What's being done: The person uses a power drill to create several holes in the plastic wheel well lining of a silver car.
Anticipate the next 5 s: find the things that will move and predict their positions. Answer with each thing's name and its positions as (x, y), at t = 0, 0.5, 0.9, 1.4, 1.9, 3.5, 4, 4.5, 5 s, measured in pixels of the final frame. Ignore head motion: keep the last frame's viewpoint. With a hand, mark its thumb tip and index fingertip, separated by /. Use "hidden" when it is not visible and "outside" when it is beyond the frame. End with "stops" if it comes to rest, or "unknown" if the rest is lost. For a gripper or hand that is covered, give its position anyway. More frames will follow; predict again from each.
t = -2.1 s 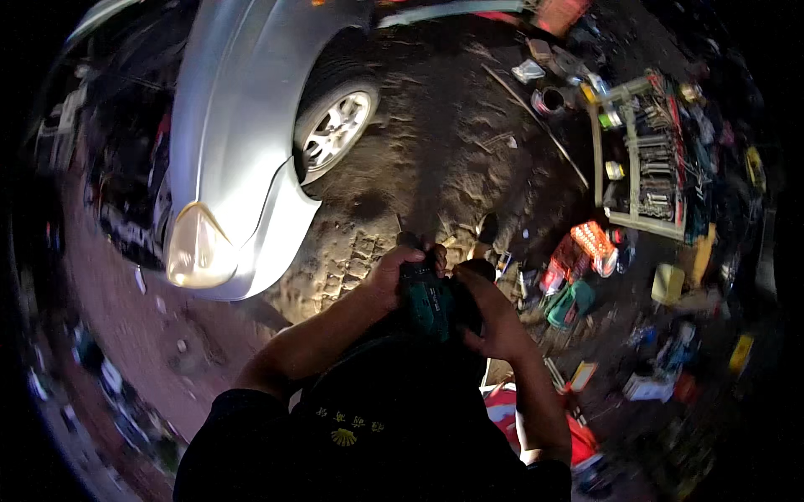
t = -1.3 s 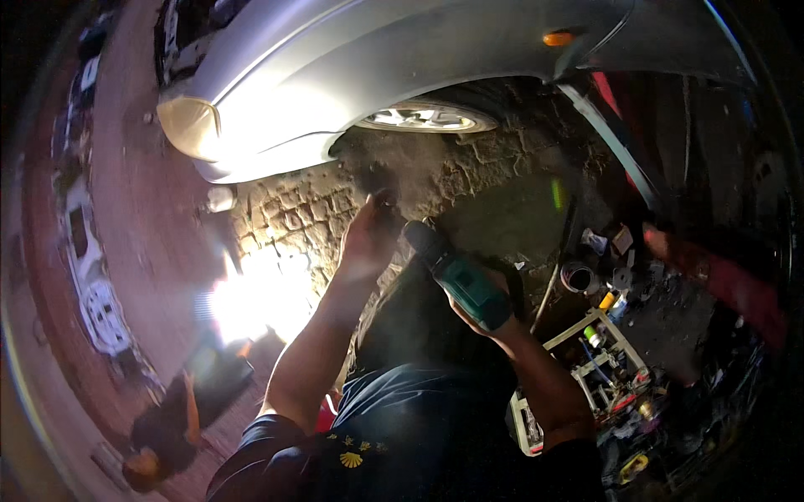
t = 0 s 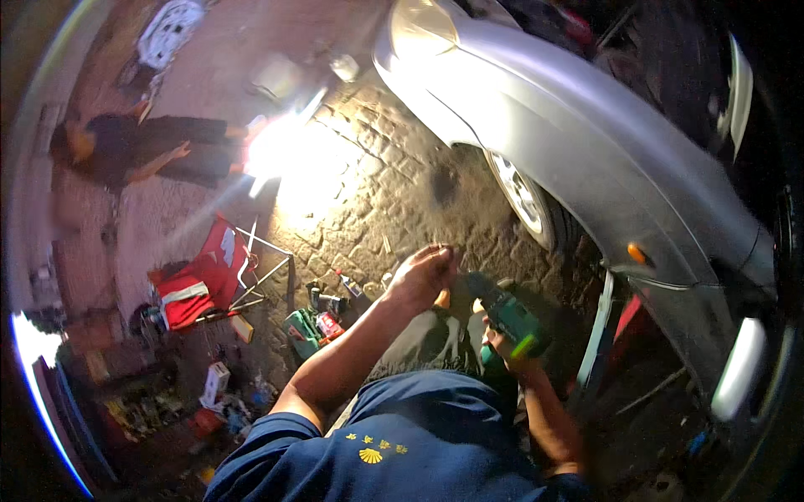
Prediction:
green cordless power drill: (506, 316) (476, 298) (464, 316) (505, 276) (508, 248) (499, 179) (516, 191) stops
left hand: (444, 250)/(450, 247) (397, 248)/(408, 244) (407, 250)/(410, 245) (460, 214)/(462, 216) (456, 190)/(449, 185) (452, 135)/(433, 122) (480, 186)/(482, 187) (485, 191)/(488, 191) (479, 187)/(483, 187)
right hand: (497, 329)/(490, 319) (460, 322)/(457, 312) (452, 325)/(452, 307) (484, 283)/(481, 274) (490, 249)/(485, 243) (486, 186)/(481, 181) (501, 198)/(495, 190) stops

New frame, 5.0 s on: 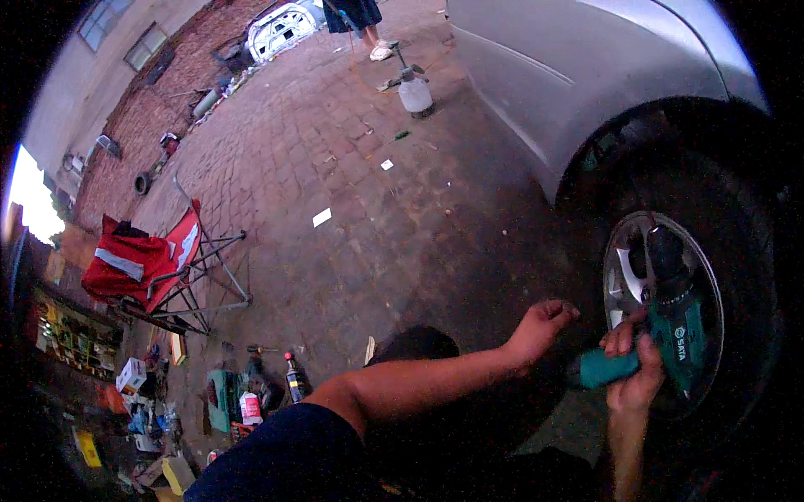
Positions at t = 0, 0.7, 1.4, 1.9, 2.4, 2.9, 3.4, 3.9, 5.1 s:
green cordless power drill: (675, 326) (670, 321) (667, 318) (668, 323) (668, 322) (664, 320) (664, 323) (662, 321) (658, 327)
right hand: (645, 335)/(630, 311) (640, 330)/(628, 307) (640, 331)/(626, 309) (638, 332)/(625, 309) (639, 332)/(623, 311) (637, 333)/(621, 311) (636, 332)/(620, 311) (635, 330)/(618, 309) (627, 338)/(614, 316)

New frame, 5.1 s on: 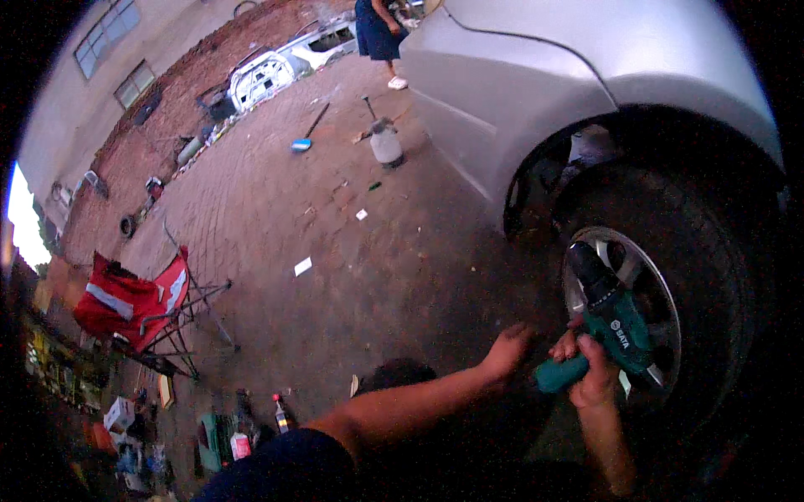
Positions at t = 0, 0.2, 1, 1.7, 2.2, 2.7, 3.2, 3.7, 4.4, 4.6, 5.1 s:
green cordless power drill: (613, 326) (613, 325) (609, 326) (606, 304) (595, 278) (594, 270) (600, 270) (598, 277) stops
left hand: (531, 328)/(539, 331) (530, 328)/(540, 331) (534, 337)/(544, 341) (508, 287)/(504, 294) (507, 181)/(484, 189) (502, 177)/(487, 186) (508, 178)/(492, 187) stops
right hand: (582, 340)/(569, 324) (583, 341)/(570, 325) (579, 344)/(569, 331) (575, 319)/(562, 311) (566, 293)/(553, 284) (566, 284)/(553, 277) (572, 283)/(555, 275) (570, 291)/(556, 283) stops

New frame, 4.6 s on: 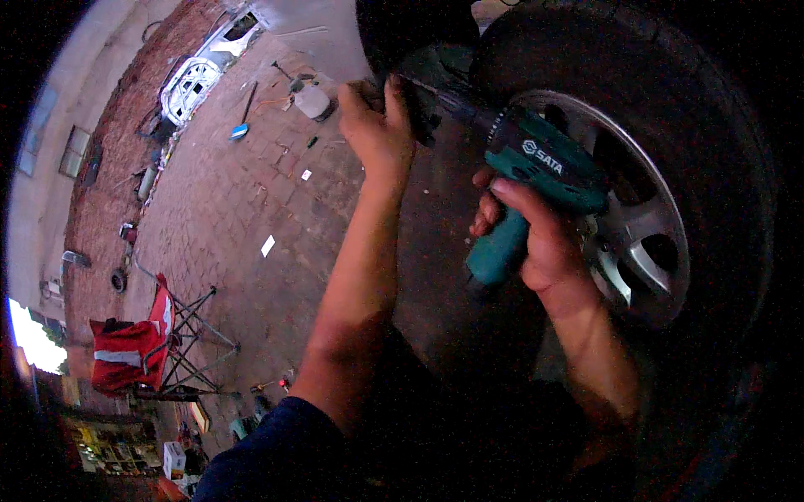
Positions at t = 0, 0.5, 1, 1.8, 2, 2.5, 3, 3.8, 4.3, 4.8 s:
green cordless power drill: (540, 158) (530, 153) (537, 146) (541, 120) (542, 123) (540, 117) (531, 82) (516, 100) (508, 154) (500, 155)
left hand: (393, 81)/(374, 94) (384, 83)/(373, 97) (396, 84)/(375, 93) (400, 81)/(375, 95) (402, 84)/(378, 95) (402, 86)/(376, 94) (399, 86)/(374, 95) (389, 71)/(362, 86) (392, 107)/(367, 117) (395, 109)/(371, 118)
right hand: (499, 183)/(481, 180) (492, 178)/(476, 173) (501, 173)/(486, 168) (511, 156)/(496, 157) (509, 155)/(496, 156) (507, 156)/(500, 155) (498, 123)/(495, 133) (483, 142)/(483, 158) (471, 178)/(471, 188) (471, 179)/(470, 188)

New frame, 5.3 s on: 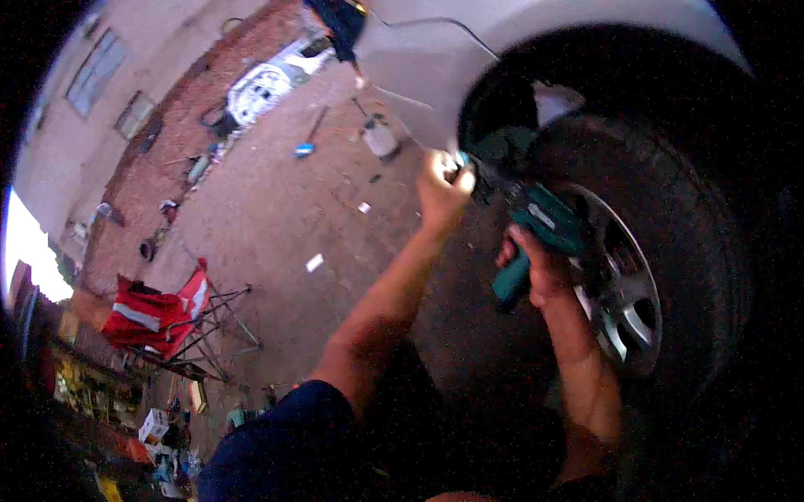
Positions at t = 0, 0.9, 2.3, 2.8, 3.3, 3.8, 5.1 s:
green cordless power drill: (543, 217) (555, 247) (544, 266) (549, 262) (553, 266) (552, 270) (580, 252)
left hand: (466, 172)/(447, 172) (437, 228)/(442, 227) (461, 218)/(468, 212) (461, 211)/(472, 208) (467, 211)/(472, 219) (465, 216)/(466, 225) (477, 180)/(486, 190)
right hand: (513, 236)/(512, 242) (529, 259)/(523, 254) (526, 281)/(523, 276) (528, 280)/(525, 273) (531, 284)/(529, 279) (529, 289)/(527, 281) (544, 269)/(536, 259)

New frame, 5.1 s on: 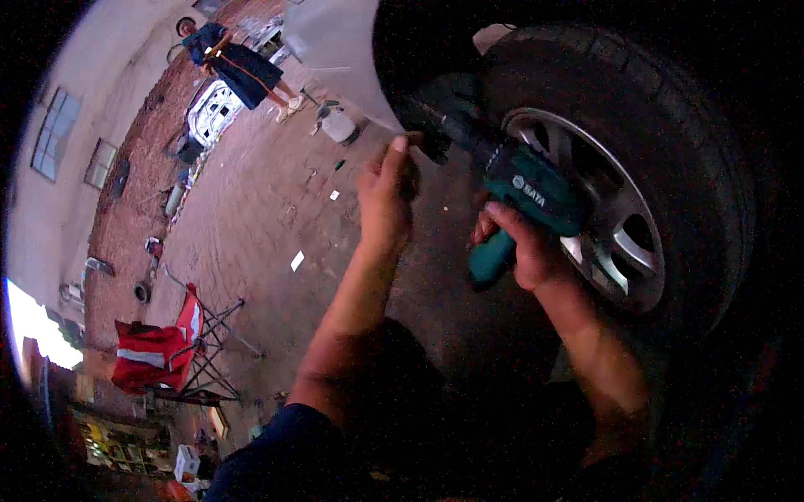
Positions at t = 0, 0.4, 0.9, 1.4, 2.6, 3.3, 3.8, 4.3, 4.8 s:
green cordless power drill: (528, 186) (537, 154) (531, 157) (521, 148) (539, 179) (537, 173) (534, 177) (537, 178) (526, 168)
left hand: (397, 138)/(412, 146) (393, 60)/(348, 64) (376, 59)/(346, 68) (381, 73)/(358, 72) (396, 60)/(358, 55) (395, 71)/(363, 71) (402, 81)/(369, 68) (398, 84)/(368, 77) (385, 80)/(358, 77)
right hand: (490, 212)/(482, 203) (497, 178)/(481, 173) (491, 182)/(475, 176) (485, 173)/(469, 170) (507, 193)/(488, 213) (505, 192)/(489, 189) (505, 195)/(489, 192) (505, 199)/(487, 195) (493, 186)/(474, 186)

